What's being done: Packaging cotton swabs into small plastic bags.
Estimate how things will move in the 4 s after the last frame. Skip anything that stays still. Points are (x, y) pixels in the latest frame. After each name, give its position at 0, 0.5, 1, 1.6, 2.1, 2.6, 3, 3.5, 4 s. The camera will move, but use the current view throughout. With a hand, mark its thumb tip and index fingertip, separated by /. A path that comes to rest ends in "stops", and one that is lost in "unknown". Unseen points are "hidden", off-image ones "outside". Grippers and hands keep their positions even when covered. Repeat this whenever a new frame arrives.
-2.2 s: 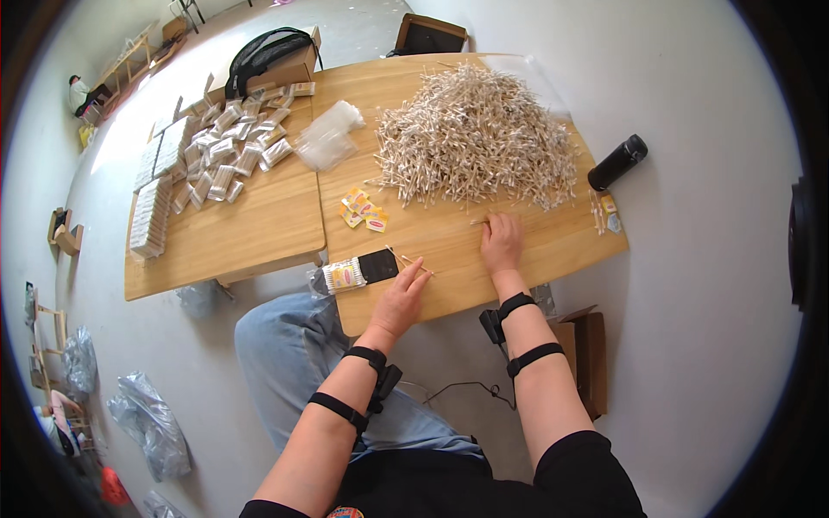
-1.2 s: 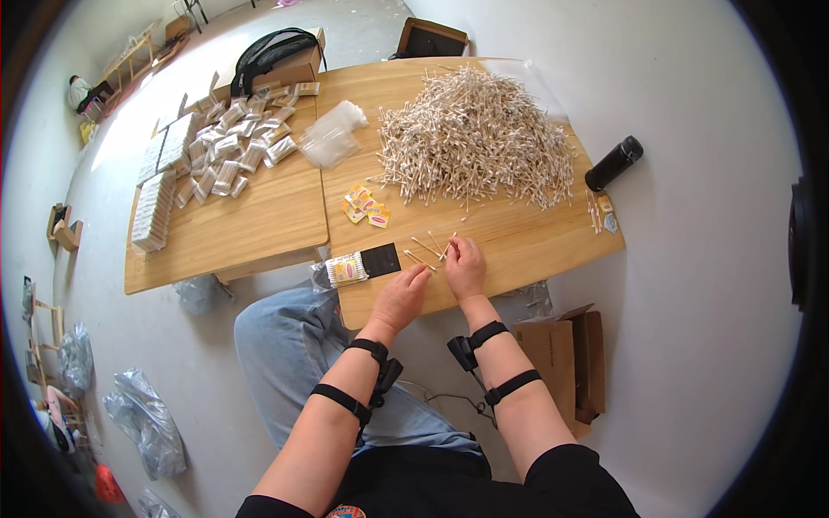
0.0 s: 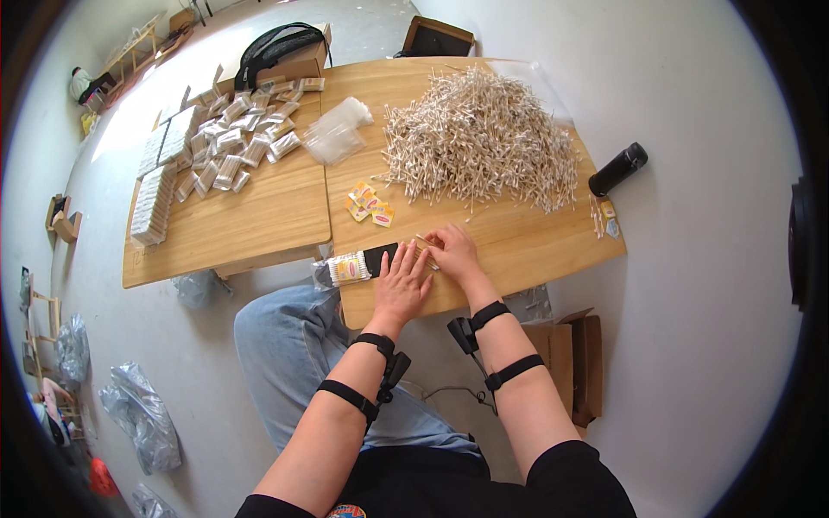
left hand: (431, 277)/(424, 249) (427, 276)/(418, 245) (417, 273)/(413, 264) (422, 273)/(417, 257) (417, 271)/(413, 259) (414, 268)/(409, 256) (413, 268)/(408, 252) (413, 266)/(406, 249) (417, 268)/(414, 259)
right hand: (431, 246)/(430, 240) (441, 248)/(436, 243) (473, 233)/(476, 227) (465, 217)/(469, 202) (447, 250)/(441, 245) (435, 235)/(434, 225) (432, 238)/(434, 235) (418, 248)/(418, 247) (433, 212)/(435, 198)

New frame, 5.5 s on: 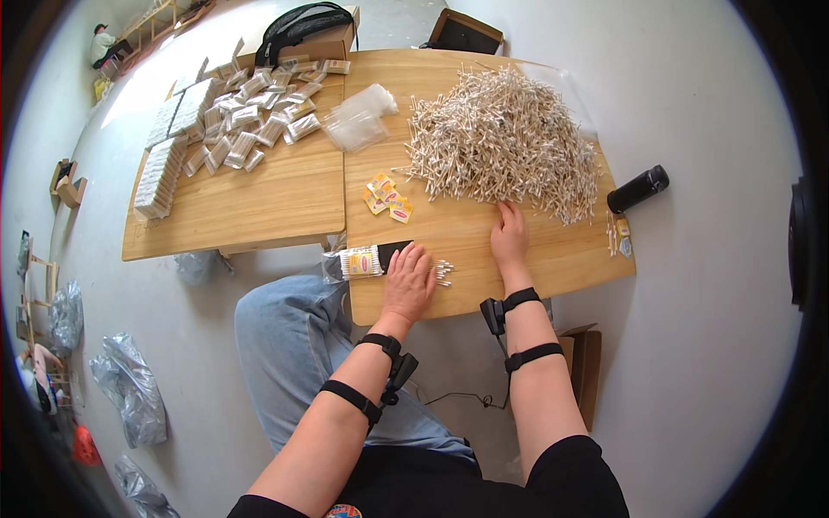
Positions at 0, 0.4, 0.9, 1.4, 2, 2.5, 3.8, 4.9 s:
right hand: (501, 218)/(501, 203) (475, 243)/(472, 234) (476, 212)/(478, 198) (464, 247)/(462, 241) (433, 285)/(452, 256) (433, 283)/(450, 255) (458, 273)/(451, 275) (457, 274)/(449, 267)

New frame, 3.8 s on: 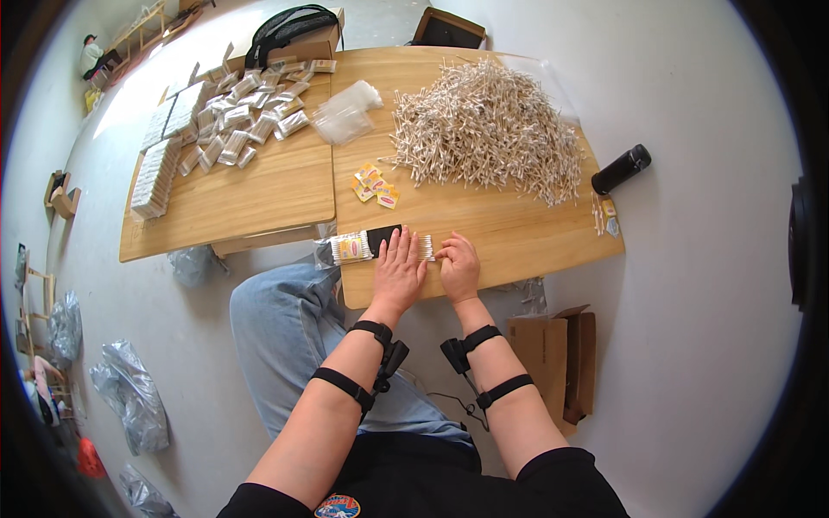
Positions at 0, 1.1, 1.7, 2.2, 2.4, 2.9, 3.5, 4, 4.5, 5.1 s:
small bunch of wooden cotton swabs: (421, 247) (421, 248) (421, 249) (421, 248) (422, 249) (419, 247) (407, 245) (382, 243) (380, 243) hidden
right hand: (447, 256)/(441, 258) (446, 257)/(438, 250) (445, 258)/(436, 249) (444, 256)/(435, 244) (441, 255)/(435, 243) (425, 262)/(429, 231) (421, 258)/(424, 228) (397, 254)/(396, 224) (389, 256)/(396, 220) unknown

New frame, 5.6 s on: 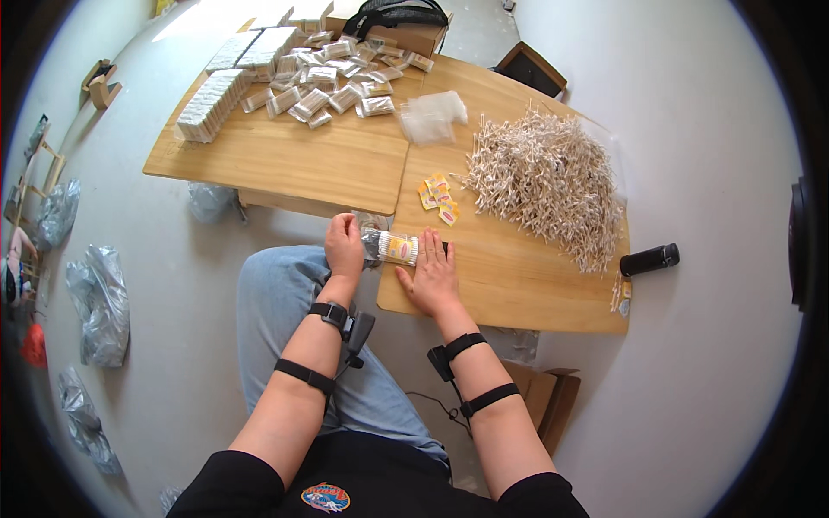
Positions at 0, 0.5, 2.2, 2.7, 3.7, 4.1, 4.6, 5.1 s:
small clear plastic bag of cotton swabs with yellow label: (399, 249) (404, 250) (381, 242) (460, 323) (457, 309) (457, 280) (452, 282) (451, 285)
left hand: (353, 222)/(352, 217) (394, 252)/(398, 223) (366, 244)/(370, 210) (451, 319)/(466, 289) (453, 310)/(455, 306) (452, 274)/(456, 270) (442, 272)/(445, 275) (440, 269)/(442, 275)
right hand: (399, 268)/(426, 233) (404, 270)/(429, 236) (369, 260)/(384, 229) (449, 324)/(458, 320) (461, 306)/(464, 305) (460, 277)/(461, 276) (449, 274)/(454, 279) (451, 275)/(454, 280)

